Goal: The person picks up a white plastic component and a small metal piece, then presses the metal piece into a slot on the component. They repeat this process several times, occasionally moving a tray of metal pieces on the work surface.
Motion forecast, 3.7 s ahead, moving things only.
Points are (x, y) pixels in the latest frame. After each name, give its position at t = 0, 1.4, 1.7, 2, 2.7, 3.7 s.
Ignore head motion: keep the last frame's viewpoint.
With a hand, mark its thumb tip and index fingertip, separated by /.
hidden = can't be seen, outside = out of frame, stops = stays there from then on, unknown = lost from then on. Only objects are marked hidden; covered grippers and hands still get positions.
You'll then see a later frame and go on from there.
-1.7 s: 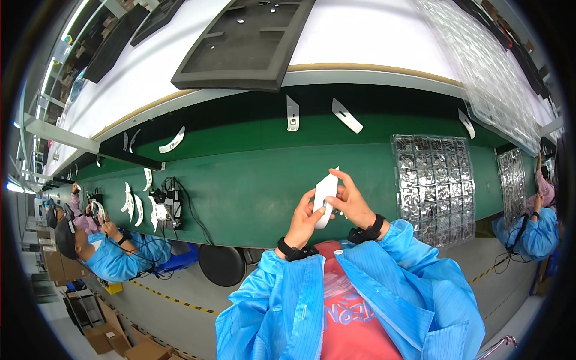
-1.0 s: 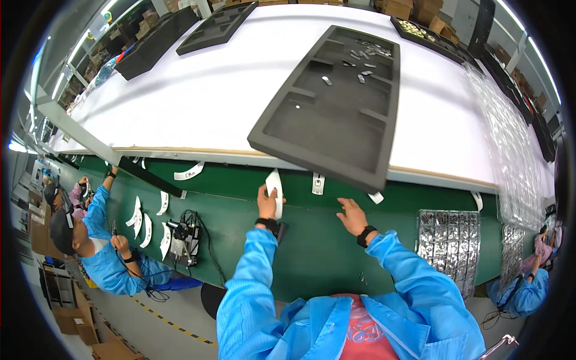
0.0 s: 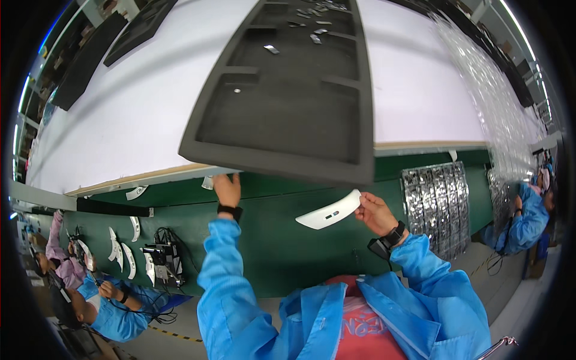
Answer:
white curved plastic component: (209, 183) (201, 199) stops
white curved plastic component: (329, 212) (335, 264) (341, 264) (338, 267) (349, 262) (386, 254)
small metal piece: hidden hidden hidden hidden (360, 248) (374, 253)
left hand: (236, 176)/(230, 170) (324, 266)/(326, 257) (331, 265)/(333, 254) (330, 265)/(331, 255) (334, 261)/(335, 251) (366, 261)/(356, 234)
right hand: (361, 196)/(355, 197) (357, 252)/(359, 250) (360, 251)/(361, 248) (358, 252)/(359, 250) (363, 254)/(362, 250) (379, 252)/(378, 249)

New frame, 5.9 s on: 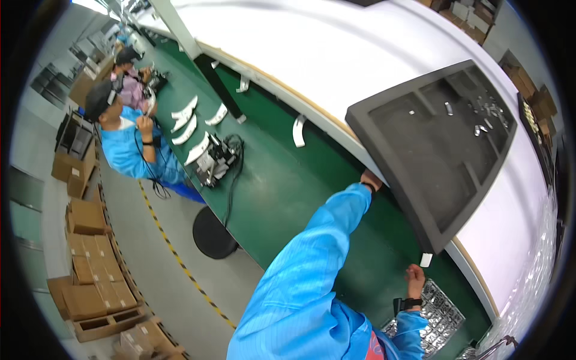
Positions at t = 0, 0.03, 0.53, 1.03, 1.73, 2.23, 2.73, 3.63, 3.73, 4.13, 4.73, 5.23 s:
clear tray of metal pieces: (432, 319) (432, 319) (432, 319) (432, 319) (432, 319) (432, 319) (432, 319) (432, 319) (432, 319) (432, 319) (408, 336) (409, 336)
left hand: (385, 174)/(382, 168) (386, 173)/(382, 166) (350, 189)/(348, 173) (356, 205)/(358, 194) (313, 274)/(317, 267) (344, 276)/(347, 271) (354, 298)/(357, 294) (354, 290)/(357, 290) (355, 293)/(360, 293) (368, 327)/(372, 327) (363, 340)/(364, 340) (350, 347)/(354, 345)
right hand: (412, 270)/(414, 265) (410, 272)/(411, 267) (386, 302)/(388, 298) (376, 322)/(380, 318) (340, 292)/(343, 289) (356, 298)/(360, 295) (358, 302)/(362, 299) (347, 343)/(352, 341) (346, 351)/(352, 347) outside/(367, 358) outside/(365, 359) (351, 355)/(352, 352)

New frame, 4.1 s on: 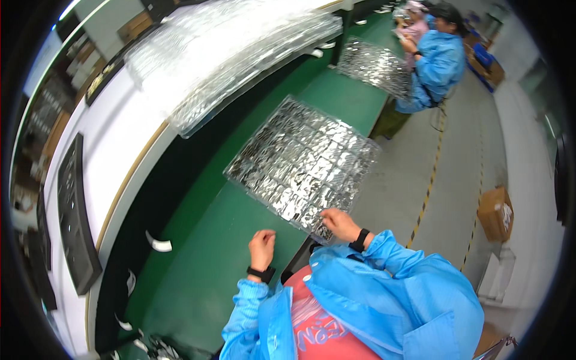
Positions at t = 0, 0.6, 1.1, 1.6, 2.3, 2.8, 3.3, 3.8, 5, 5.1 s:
left hand: (272, 237)/(272, 233) (307, 223)/(309, 221) (309, 243)/(306, 238) (306, 238)/(309, 245) (317, 229)/(314, 224) (312, 237)/(307, 232) (313, 234)/(312, 228) (305, 236)/(296, 232) (248, 219)/(244, 215) (250, 215)/(247, 211)
right hand: (325, 221)/(323, 216) (337, 214)/(332, 213) (329, 229)/(326, 229) (318, 220)/(314, 218) (319, 223)/(318, 222) (333, 202)/(333, 203) (331, 214)/(329, 213) (347, 167)/(347, 168) (333, 205)/(333, 201) (325, 203)/(326, 198)

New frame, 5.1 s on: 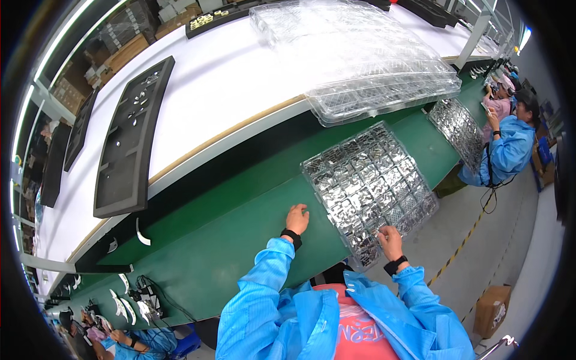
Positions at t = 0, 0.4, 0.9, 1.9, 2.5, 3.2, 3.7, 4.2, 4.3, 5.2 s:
white curved plastic component: hidden hidden hidden hidden hidden (309, 237) (254, 241) (217, 244) (218, 243) (239, 248)
small metal piece: hidden hidden hidden hidden hidden hidden (282, 219) (261, 243) (261, 243) (259, 248)
left hand: (307, 213)/(305, 208) (305, 257)/(306, 251) (273, 240)/(275, 237) (351, 123)/(356, 116) (357, 131)/(358, 126) (301, 252)/(304, 231) (248, 248)/(243, 239) (241, 246)/(238, 229) (242, 248)/(239, 229) (257, 252)/(245, 230)
right hand: (379, 233)/(381, 229) (325, 172)/(323, 170) (308, 170)/(306, 168) (364, 228)/(362, 229) (379, 222)/(377, 222) (328, 229)/(327, 225) (285, 223)/(287, 222) (269, 242)/(266, 239) (269, 244)/(266, 240) (267, 247)/(264, 242)

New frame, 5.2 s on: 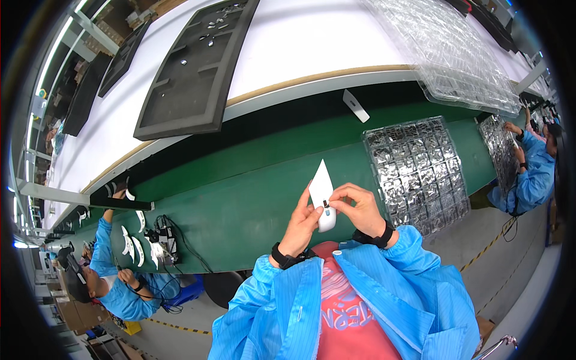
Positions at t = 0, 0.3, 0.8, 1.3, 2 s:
white curved plastic component: (322, 196) (324, 197) (324, 198) (325, 199) (308, 194)
left hand: (320, 207)/(309, 183) (322, 208)/(310, 181) (326, 212)/(314, 182) (326, 215)/(315, 184) (306, 196)/(297, 178)
right hand: (334, 203)/(332, 198) (334, 204)/(333, 199) (330, 206)/(331, 202) (333, 195)/(339, 168) (324, 188)/(322, 179)

